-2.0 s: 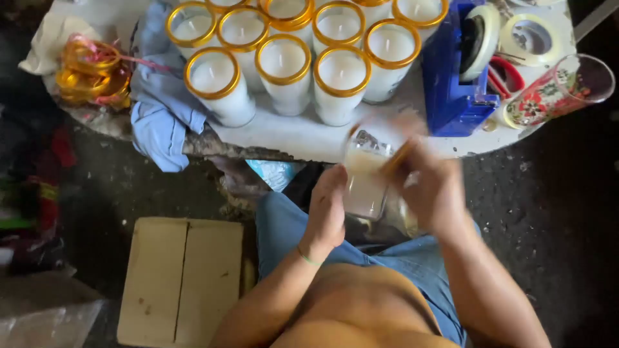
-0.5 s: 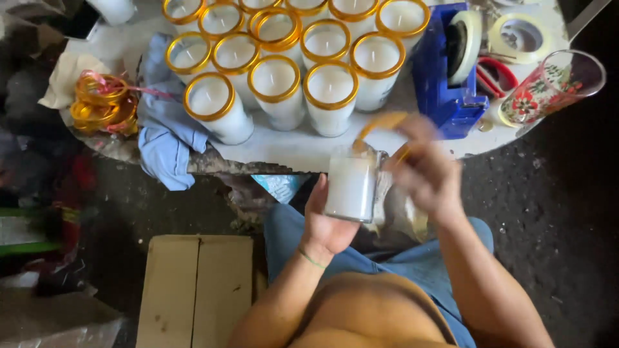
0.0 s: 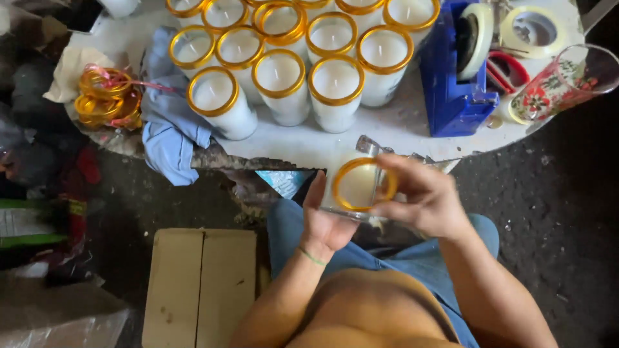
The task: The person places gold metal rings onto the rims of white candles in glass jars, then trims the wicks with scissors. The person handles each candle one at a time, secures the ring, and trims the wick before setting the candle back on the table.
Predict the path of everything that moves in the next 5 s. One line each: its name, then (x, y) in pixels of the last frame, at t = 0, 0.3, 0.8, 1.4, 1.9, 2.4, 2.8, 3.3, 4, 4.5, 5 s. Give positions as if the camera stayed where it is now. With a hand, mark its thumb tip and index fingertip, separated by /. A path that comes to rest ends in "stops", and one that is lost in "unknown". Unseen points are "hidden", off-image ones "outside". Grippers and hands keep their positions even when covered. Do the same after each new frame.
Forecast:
white candle in glass jar: (350, 182) (347, 181) (342, 181) (344, 179) (344, 178) (345, 180) (346, 186) (386, 142) (390, 138) (392, 133) (393, 130)
gold metal ring: (364, 185) (369, 167) (406, 132) (410, 114) (359, 171) (392, 134) (363, 155) (482, 125) (399, 129) (397, 123) (396, 122)
left hand: (321, 169)/(351, 164) (318, 168)/(352, 159) (317, 167)/(344, 163) (318, 172)/(352, 168) (322, 164)/(344, 163) (323, 165)/(348, 164) (323, 174)/(342, 170) (402, 184)/(372, 111) (408, 170)/(380, 99) (405, 159)/(382, 97) (406, 157)/(383, 93)
right hand: (371, 215)/(383, 158) (368, 203)/(389, 140) (404, 159)/(436, 112) (402, 137)/(439, 98) (367, 200)/(379, 153) (386, 159)/(417, 105) (370, 178)/(387, 131) (515, 114)/(518, 92) (413, 108)/(403, 97) (412, 104)/(405, 87) (416, 137)/(422, 100)

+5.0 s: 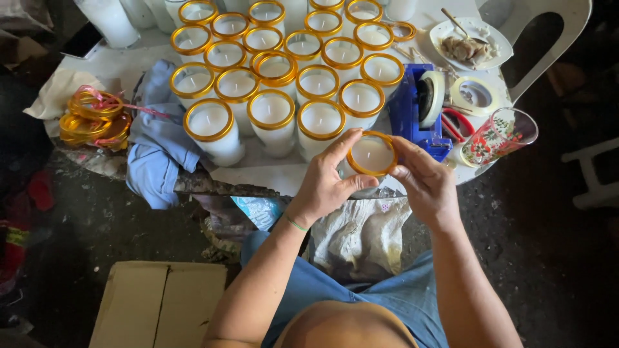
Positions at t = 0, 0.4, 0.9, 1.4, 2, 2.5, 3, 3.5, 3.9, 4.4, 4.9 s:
white candle in glass jar: (369, 160) (369, 161) (369, 162) (369, 162) (369, 162) (369, 162) (369, 162) (369, 162) (375, 157) (372, 169) (357, 169)
gold metal ring: (371, 154) (372, 153) (372, 152) (372, 152) (372, 152) (372, 152) (372, 152) (372, 152) (377, 150) (374, 163) (357, 161)
left hand: (380, 182)/(361, 129) (382, 188)/(358, 124) (441, 222)/(437, 190) (439, 186)/(445, 189) (439, 213)/(427, 185) (397, 204)/(396, 207) (333, 171)/(339, 162) (344, 157)/(342, 152) (403, 183)/(355, 129) (388, 189)/(362, 137) (374, 198)/(334, 143)
right hand: (389, 166)/(393, 136) (388, 170)/(395, 135) (434, 128)/(450, 107) (467, 235)/(474, 226) (445, 163)/(438, 145) (414, 213)/(405, 188) (454, 221)/(473, 201) (452, 201)/(460, 191) (453, 209)/(463, 197) (437, 176)/(446, 164) (391, 199)/(383, 170)

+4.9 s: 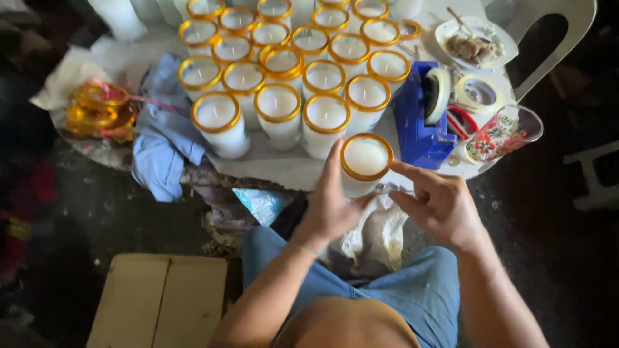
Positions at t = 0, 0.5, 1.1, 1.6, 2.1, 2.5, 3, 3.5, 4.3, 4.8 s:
white candle in glass jar: (365, 164) (369, 161) (371, 155) (371, 153) (375, 159) (377, 158) (381, 156) stops
gold metal ring: (366, 157) (371, 155) (374, 149) (372, 149) (377, 154) (379, 152) (383, 150) (383, 144) stops
left hand: (381, 194)/(343, 138) (387, 186)/(365, 129) (387, 173)/(388, 152) (385, 175)/(384, 164) (399, 188)/(358, 127) (401, 175)/(365, 127) (404, 179)/(366, 126) (392, 182)/(347, 138) (444, 192)/(447, 204) (417, 197)/(412, 179)
right hand: (398, 195)/(391, 166) (395, 167)/(390, 151) (392, 184)/(399, 161) (398, 156)/(407, 145) (409, 156)/(406, 141) (395, 168)/(402, 140) (373, 187)/(390, 146) (454, 122)/(456, 118) (458, 163)/(461, 146) (449, 174)/(450, 149)

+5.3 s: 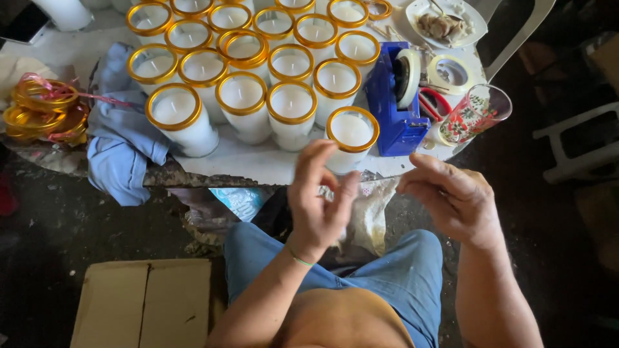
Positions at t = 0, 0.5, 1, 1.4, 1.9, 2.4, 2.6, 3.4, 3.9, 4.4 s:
white candle in glass jar: (349, 138) (349, 138) (349, 138) (351, 149) (349, 149) (332, 153) (332, 153) (323, 157) (285, 162) (223, 136)
gold metal ring: (352, 129) (352, 129) (352, 129) (353, 144) (351, 143) (333, 146) (333, 146) (325, 148) (283, 155) (217, 125)
left hand: (352, 176)/(335, 146) (301, 156)/(310, 156) (322, 129)/(326, 126) (368, 182)/(328, 121) (368, 171)/(327, 120) (356, 164)/(312, 127) (357, 174)/(313, 126) (337, 196)/(307, 135) (297, 191)/(257, 143) (205, 162)/(199, 156)
right hand: (410, 185)/(408, 154) (399, 194)/(398, 164) (392, 132)/(377, 128) (386, 151)/(373, 143) (401, 152)/(406, 150) (352, 178)/(351, 164) (378, 184)/(375, 172) (356, 142)/(353, 131) (354, 143)/(345, 126) (326, 152)/(322, 142)

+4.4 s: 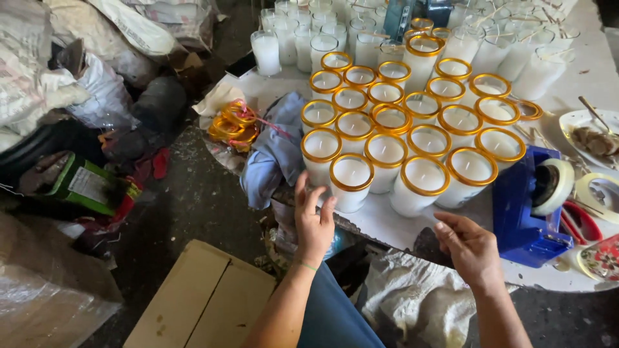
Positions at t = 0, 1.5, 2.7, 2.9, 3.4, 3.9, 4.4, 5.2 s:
white candle in glass jar: (324, 51) (324, 51) (454, 235) (465, 238) (474, 239) (470, 235) (423, 266) (406, 264)
gold metal ring: (391, 118) (391, 118) (391, 118) (391, 118) (414, 103) (564, 224) (552, 250) (459, 244)
left hand: (332, 197)/(329, 191) (299, 58)/(291, 51) (457, 275)/(440, 213) (448, 267)/(443, 217) (435, 226)/(439, 209) (453, 287)/(466, 226) (425, 299)/(430, 257) (405, 253)/(412, 262)
right hand: (439, 226)/(436, 216) (425, 230)/(430, 221) (519, 238)/(544, 206) (453, 151)/(457, 135) (424, 127)/(418, 127) (539, 259)/(551, 240) (529, 277)/(544, 266) (455, 264)/(458, 274)

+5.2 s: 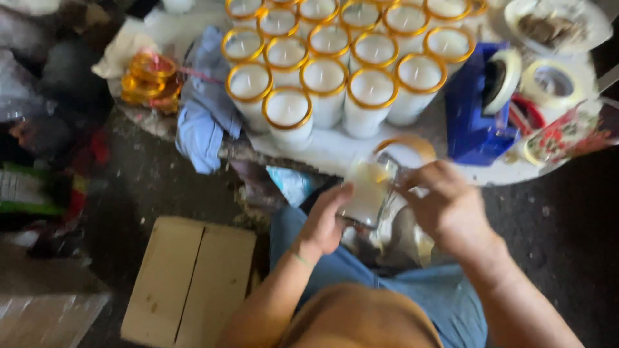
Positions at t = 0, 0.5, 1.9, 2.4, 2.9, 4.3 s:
white candle in glass jar: (368, 191) (364, 193) (364, 194) (375, 162) (378, 190) (358, 176)
gold metal ring: (403, 161) (432, 138) (379, 178) hidden hidden (446, 148)
left hand: (356, 183)/(365, 189) (341, 178)/(379, 187) (340, 182)/(374, 165) (350, 171)/(362, 176) (357, 185)/(369, 176) (327, 152)/(360, 155)
right hand: (403, 182)/(407, 191) (441, 162)/(416, 156) (411, 221)/(386, 198) unknown

